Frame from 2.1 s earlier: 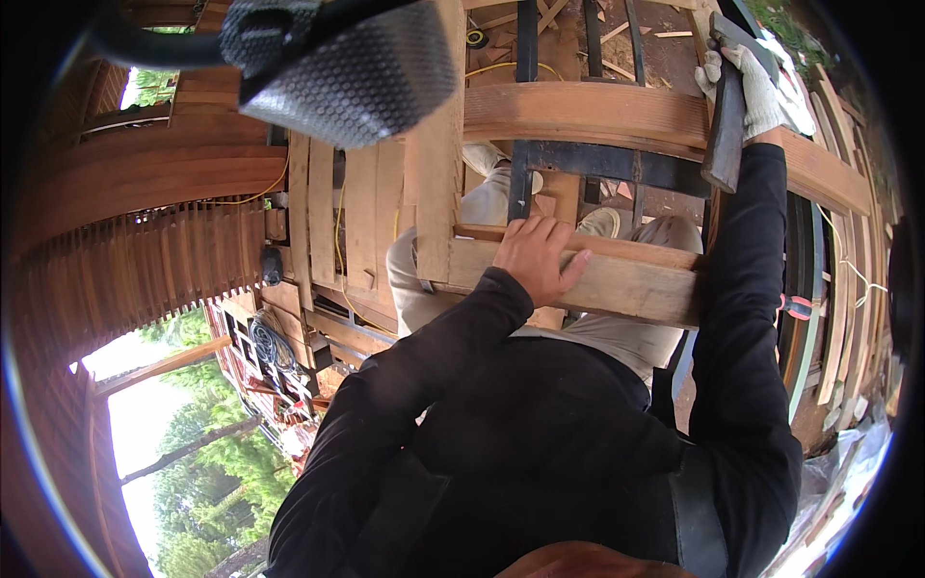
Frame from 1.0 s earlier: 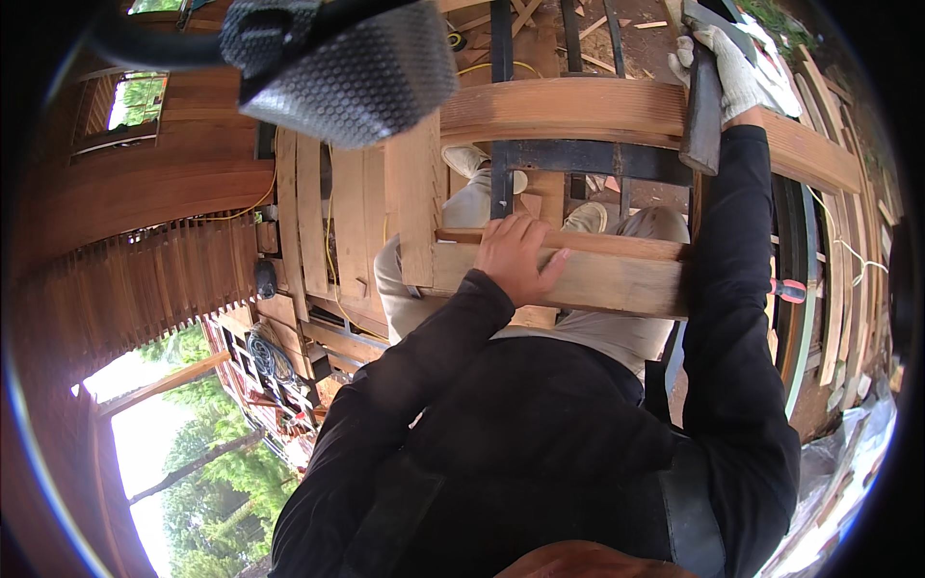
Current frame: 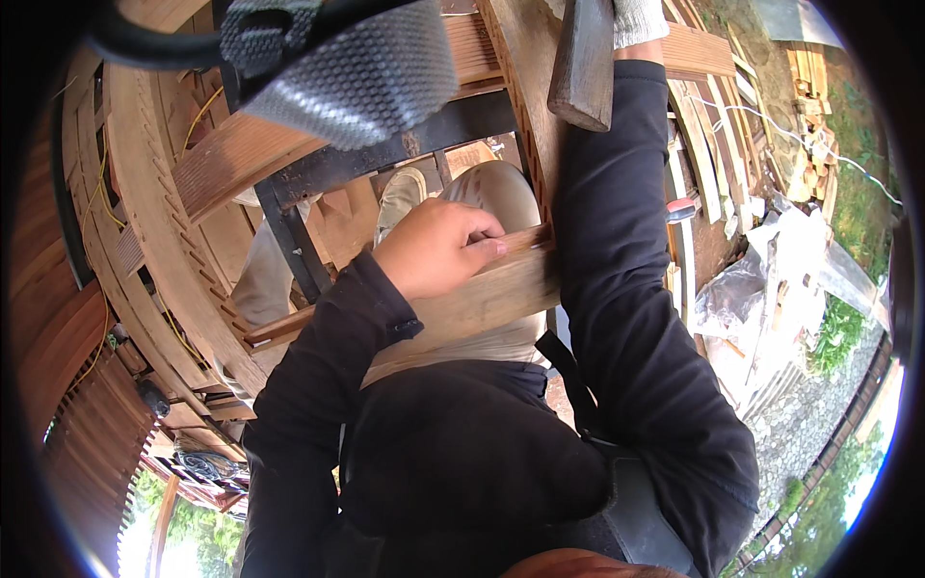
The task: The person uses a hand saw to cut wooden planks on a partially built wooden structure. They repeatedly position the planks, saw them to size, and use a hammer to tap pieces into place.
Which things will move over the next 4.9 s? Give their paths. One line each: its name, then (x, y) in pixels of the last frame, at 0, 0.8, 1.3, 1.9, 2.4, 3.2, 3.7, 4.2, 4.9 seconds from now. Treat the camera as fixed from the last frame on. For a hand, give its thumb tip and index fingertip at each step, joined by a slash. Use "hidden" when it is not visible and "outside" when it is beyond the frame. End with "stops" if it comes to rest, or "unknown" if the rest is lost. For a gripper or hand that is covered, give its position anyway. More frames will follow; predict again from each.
hatchet with dark wooden handle: (585, 43) (570, 67) (561, 23) outside outside outside outside outside outside
left hand: (499, 248)/(494, 241) (461, 274)/(458, 256) (506, 253)/(486, 248) outside outside outside stops

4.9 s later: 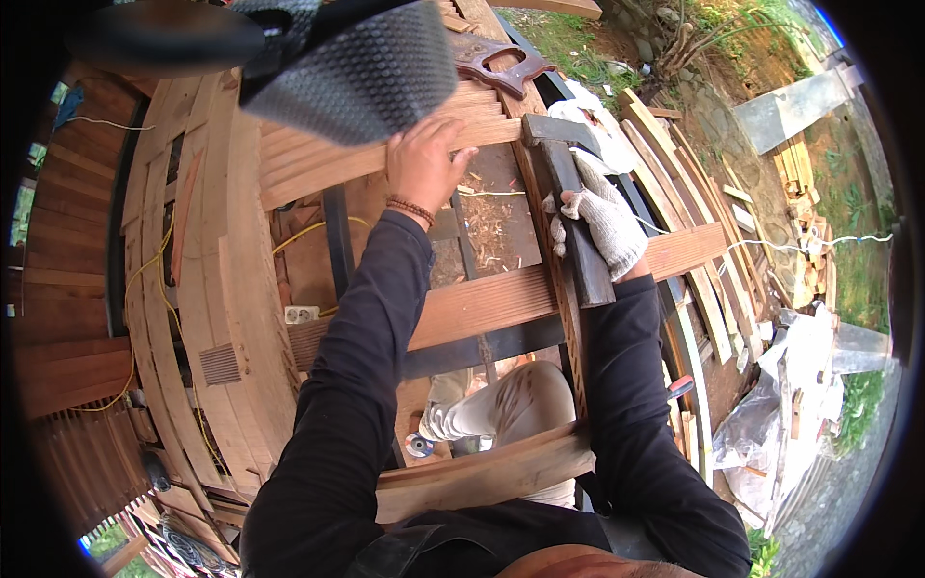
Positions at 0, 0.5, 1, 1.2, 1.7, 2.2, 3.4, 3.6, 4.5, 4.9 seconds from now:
hatchet with dark wooden handle: (569, 205) (562, 192) (608, 263) (644, 286) (633, 258) (639, 263) (255, 164) stops
hand saw: (474, 55) (474, 55) (474, 55) (474, 55) (474, 55) (474, 55) (474, 55) (414, 37) (649, 252) (603, 205)
left hand: (473, 149)/(459, 123) (419, 315)/(406, 285) (377, 300)/(363, 283) (378, 303)/(361, 290) (378, 302)/(362, 285) (385, 305)/(369, 291) (387, 313)/(371, 295) (391, 310)/(373, 286) (443, 227)/(428, 206) (502, 145)/(493, 117)
right hand: (564, 198)/(570, 161) (550, 187)/(548, 170) (593, 269)/(596, 231) (630, 277)/(631, 273) (620, 254)/(650, 252) (617, 256)/(653, 229) (364, 121)/(385, 94) (492, 96)/(507, 61) (560, 316)/(595, 266) (551, 298)/(585, 274)

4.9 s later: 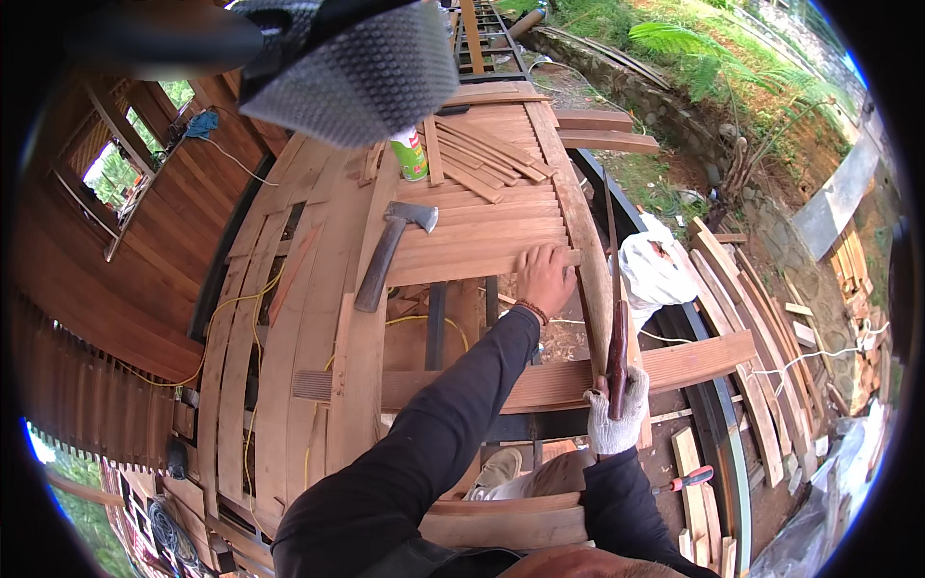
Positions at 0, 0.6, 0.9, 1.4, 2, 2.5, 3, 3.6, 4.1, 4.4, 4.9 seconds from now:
hand saw: (616, 303) (619, 294) (604, 306) (606, 321) (615, 334) (618, 330) (621, 348) (612, 320) (612, 319) (619, 325) (622, 330)
left hand: (570, 271)/(564, 248) (582, 270)/(570, 261) (573, 248)/(561, 261) (571, 248)/(556, 258) (574, 248)/(559, 260) (574, 249)/(558, 261) (572, 245)/(556, 257) (575, 247)/(559, 258) (573, 265)/(564, 264) (565, 264)/(563, 258) (565, 266)/(562, 260)
right hand: (591, 387)/(619, 369) (595, 395)/(623, 374) (594, 403)/(618, 382) (592, 409)/(616, 388) (607, 416)/(619, 412) (617, 408)/(625, 413) (615, 435)/(624, 433) (609, 400)/(626, 391) (608, 399)/(619, 396) (615, 404)/(629, 400) (608, 416)/(627, 410)

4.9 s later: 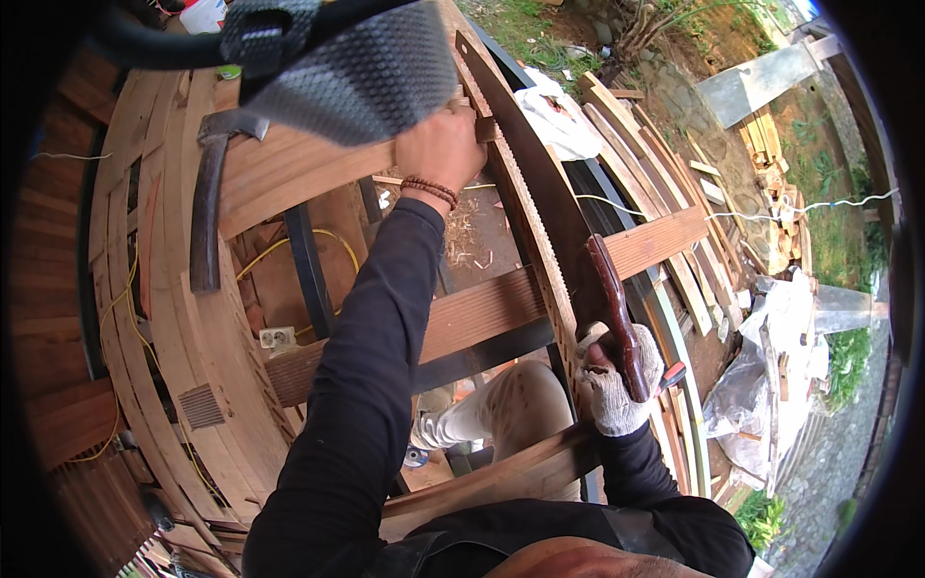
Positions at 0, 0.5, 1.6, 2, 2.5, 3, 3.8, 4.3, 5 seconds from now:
hand saw: (567, 220) (568, 221) (536, 148) (533, 132) (528, 128) (525, 128) (594, 81) (565, 87) (568, 88)
left hand: (465, 138)/(459, 129) (477, 139)/(468, 127) (479, 140)/(472, 133) (480, 133)/(471, 125) (480, 132)/(469, 124) (478, 132)/(468, 125) (472, 133)/(463, 124) (469, 144)/(448, 145) (456, 101)/(429, 82)
right hand: (584, 356)/(597, 332) (585, 353)/(597, 344) (557, 265)/(572, 246) (556, 270)/(574, 252) (556, 264)/(572, 245) (551, 260)/(567, 247) (584, 184)/(592, 183) (547, 149)/(559, 148) (554, 143)/(559, 145)

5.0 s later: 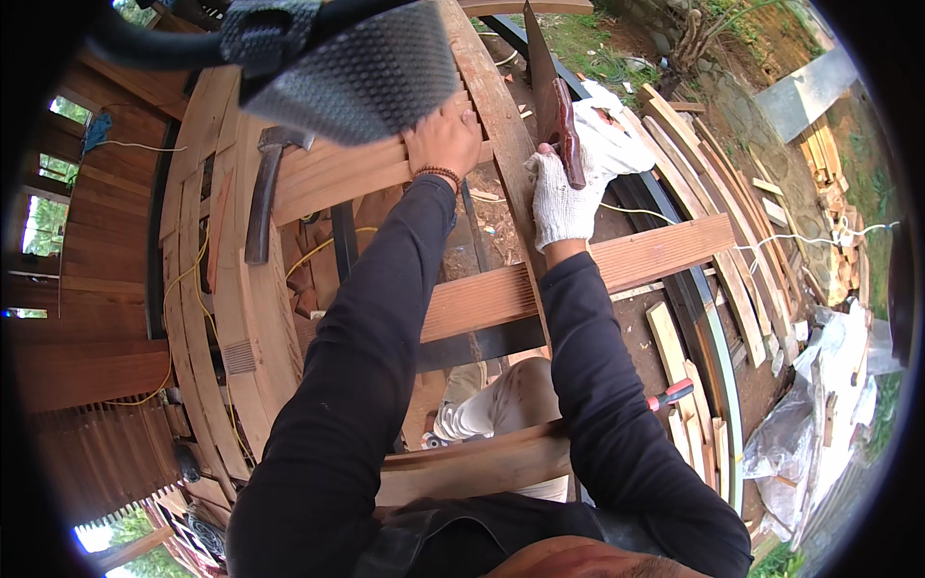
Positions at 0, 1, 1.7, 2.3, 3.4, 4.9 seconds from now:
hand saw: (551, 94) (537, 102) (527, 96) (525, 99) (522, 99) (521, 105)
thin wooden slat: (379, 176) (377, 180) (382, 182) (470, 151) (400, 189) (387, 175)
left hand: (467, 115)/(446, 99) (469, 119)/(454, 97) (466, 155)/(454, 104) (464, 147)/(459, 105) (469, 156)/(474, 135) (434, 173)/(423, 152)

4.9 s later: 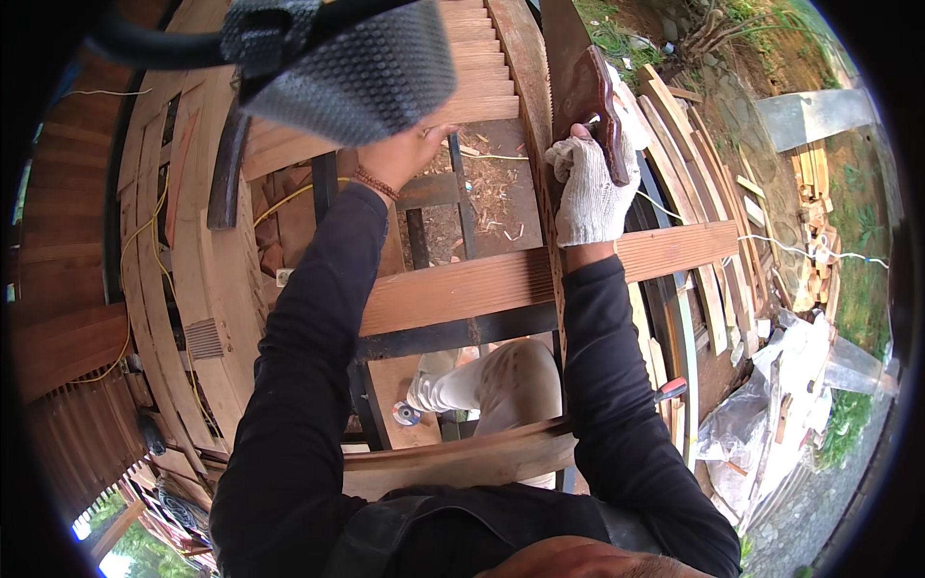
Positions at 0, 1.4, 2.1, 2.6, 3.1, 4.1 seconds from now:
hand saw: (575, 75) (569, 62) (550, 61) (561, 60) (563, 60) (583, 67)
thin wooden slat: hidden hidden hidden (357, 148) (342, 161) (393, 156)
left hand: (446, 129)/(436, 104) (422, 73)/(407, 67) (378, 10)/(372, 22) (369, 198)/(370, 207) (342, 192)/(339, 190) (353, 170)/(337, 162)
right hand: (573, 128)/(580, 129) (582, 132)/(583, 123) (549, 122)/(555, 124) (567, 115)/(570, 118) (564, 112)/(568, 111) (588, 115)/(590, 107)

